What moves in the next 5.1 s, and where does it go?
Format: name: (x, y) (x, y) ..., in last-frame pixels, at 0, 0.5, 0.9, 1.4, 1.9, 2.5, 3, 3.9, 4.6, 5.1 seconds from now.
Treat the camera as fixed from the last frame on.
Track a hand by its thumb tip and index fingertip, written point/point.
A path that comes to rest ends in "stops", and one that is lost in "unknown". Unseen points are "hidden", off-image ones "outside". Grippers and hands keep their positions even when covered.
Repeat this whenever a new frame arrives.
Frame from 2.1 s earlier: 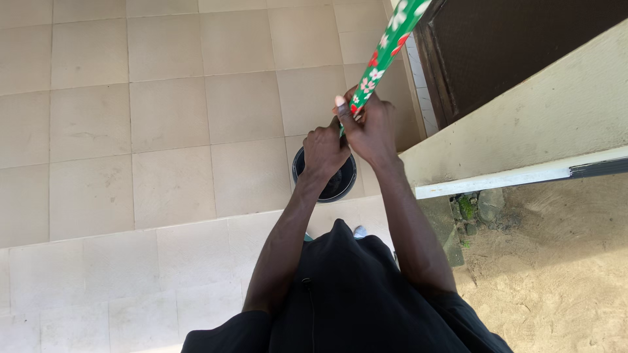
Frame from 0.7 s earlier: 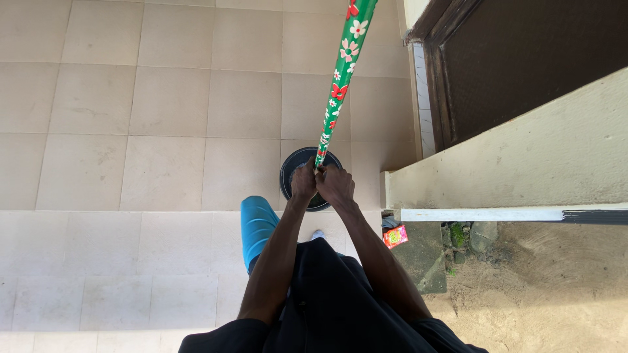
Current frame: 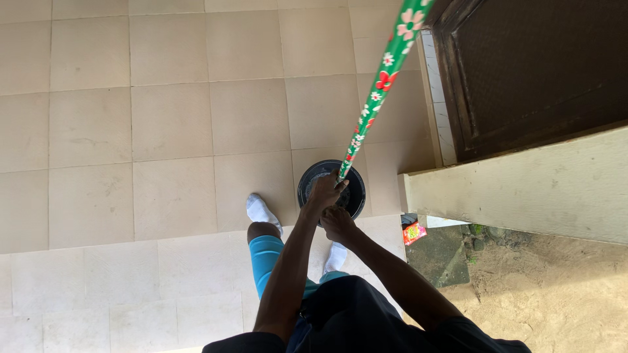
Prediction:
string mop with green floral handle: (361, 132) (399, 188) (384, 204) (380, 223) (372, 223) (348, 232) (344, 228) stops
left hand: (349, 181)/(341, 172) (373, 201)/(366, 193) (370, 203)/(366, 194) (322, 184)/(328, 183) (311, 188)/(313, 191) (316, 181)/(328, 181) (331, 175)/(338, 179) (342, 189)/(342, 192) (342, 198)/(341, 199) (343, 197)/(340, 196)
right hand: (329, 225)/(322, 213) (329, 204)/(329, 193) (339, 208)/(341, 201) (335, 209)/(339, 206) (325, 206)/(328, 206) (331, 194)/(331, 187) (344, 196)/(335, 206) (327, 173)/(327, 177) (326, 177)/(328, 179) (321, 176)/(328, 185)

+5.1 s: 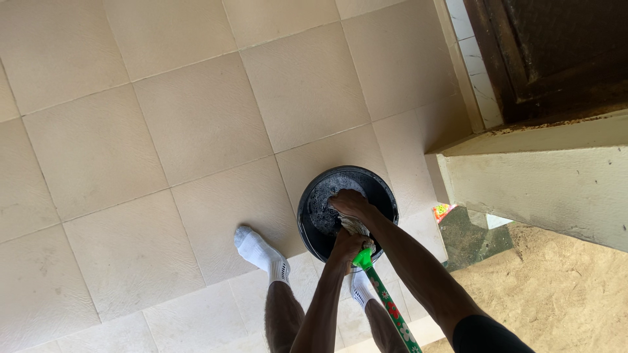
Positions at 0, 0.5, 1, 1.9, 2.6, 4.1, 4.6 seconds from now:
string mop with green floral handle: (381, 291) (388, 308) (401, 271) outside hidden hidden hidden
left hand: (373, 236)/(368, 235) (358, 233)/(364, 235) (385, 213)/(387, 225) (314, 6)/(354, 24) unknown
right hand: (329, 200)/(341, 209) (358, 241)/(363, 230) (398, 274)/(402, 243) (411, 22)/outside unknown

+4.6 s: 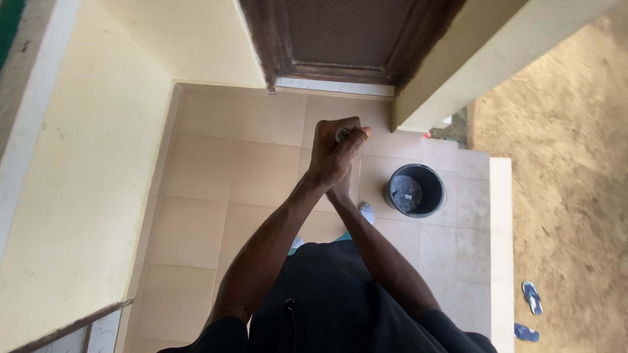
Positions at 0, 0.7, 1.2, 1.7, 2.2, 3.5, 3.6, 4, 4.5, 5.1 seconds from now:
string mop with green floral handle: (341, 139) (367, 118) (356, 116) (364, 95) (357, 70) (339, 67) (342, 58) (340, 20) (312, 77) (294, 78)
left hand: (365, 130)/(351, 149) (403, 110)/(379, 121) (371, 115)/(368, 118) (376, 113)/(364, 123) (373, 93)/(362, 101) (355, 103)/(356, 104) (356, 95)/(357, 99) (351, 58)/(337, 70) (328, 100)/(325, 99) (318, 91)/(311, 83)
right hand: (314, 156)/(325, 146) (357, 120)/(348, 117) (394, 48)/(387, 36) (385, 36)/(388, 66) (364, 2)/(372, 26) (339, 1)/(359, 15) outside outside (294, 13)/(316, 37) (267, 29)/(287, 51)

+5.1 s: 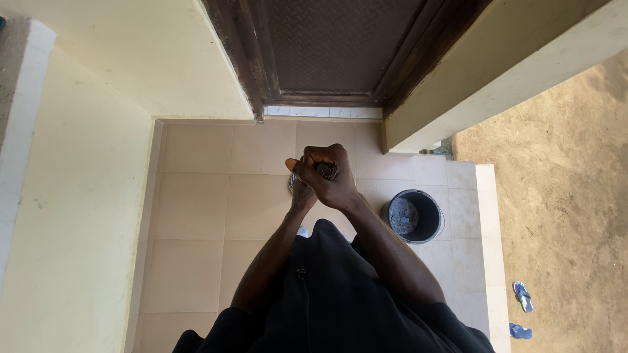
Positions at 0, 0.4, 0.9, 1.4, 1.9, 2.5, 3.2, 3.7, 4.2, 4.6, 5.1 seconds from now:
string mop with green floral handle: (310, 178) (304, 167) (306, 149) (308, 155) (297, 127) (313, 142) (338, 120) (357, 129) (376, 107) (396, 107) (401, 84)
left hand: (330, 171)/(321, 162) (326, 163)/(316, 151) (320, 151)/(317, 149) (317, 163)/(313, 168) (323, 130)/(318, 126) (329, 152)/(321, 158) (354, 135)/(348, 132) (369, 141)/(360, 144) (383, 124)/(374, 119) (389, 129)/(385, 130) (405, 105)/(396, 102)
right hand: (291, 164)/(312, 180) (291, 153)/(306, 165) (297, 129)/(312, 140) (300, 116)/(310, 132) (285, 111)/(297, 122) (304, 104)/(314, 119) (338, 88)/(351, 102) (368, 85)/(374, 99) (398, 57)/(401, 68) (426, 44)/(426, 55) (432, 38)/(437, 50)

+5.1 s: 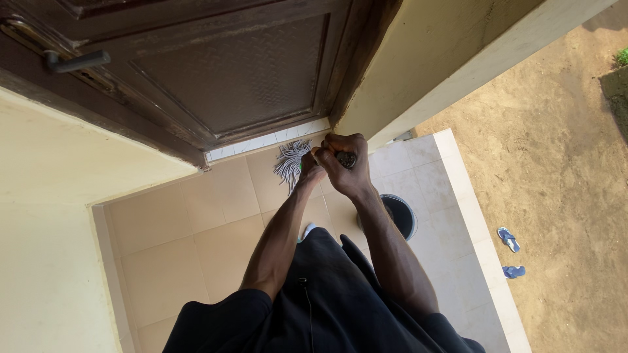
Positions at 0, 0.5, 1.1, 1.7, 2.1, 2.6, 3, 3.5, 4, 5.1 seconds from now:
string mop with green floral handle: (318, 162) (310, 157) (263, 131) (233, 131) (229, 129) (193, 141) (173, 152) (145, 176) (167, 196) (168, 216)
left hand: (335, 158)/(326, 154) (320, 163)/(317, 165) (287, 135)/(281, 136) (261, 133)/(254, 139) (264, 126)/(254, 122) (237, 131)/(227, 127) (215, 141)/(205, 137) (192, 162)/(180, 157) (206, 196)/(205, 200) (209, 197)/(208, 209)
right hand: (321, 155)/(331, 165) (301, 117)/(304, 130) (232, 97)/(249, 110) (206, 94)/(218, 105) (191, 101)/(211, 107) (145, 123)/(163, 125) (120, 140)/(140, 142) (88, 163)/(102, 167) (85, 172)/(97, 181) (94, 214)/(112, 219)

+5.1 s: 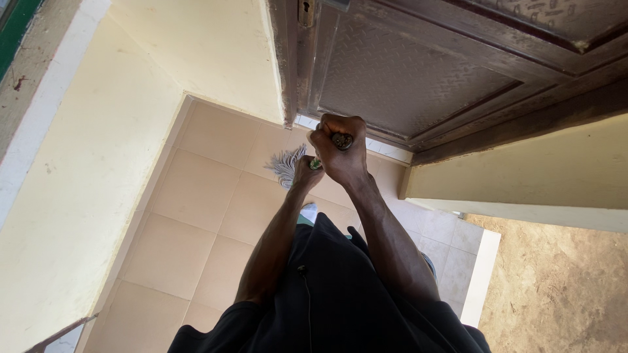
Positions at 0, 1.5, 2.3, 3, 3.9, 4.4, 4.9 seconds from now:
string mop with green floral handle: (316, 163) (318, 191) (281, 155) (233, 133) (219, 122) (225, 90) (247, 72)
left hand: (329, 164)/(319, 173) (330, 182)/(321, 183) (294, 162)/(293, 163) (264, 131)/(257, 140) (251, 119)/(245, 118) (258, 91)/(248, 89) (266, 66)/(254, 66)
right hand: (319, 135)/(332, 150) (325, 192)/(336, 204) (265, 118)/(274, 131) (205, 122)/(220, 130) (182, 102)/(196, 106) (192, 58)/(211, 58) (218, 31)/(237, 25)

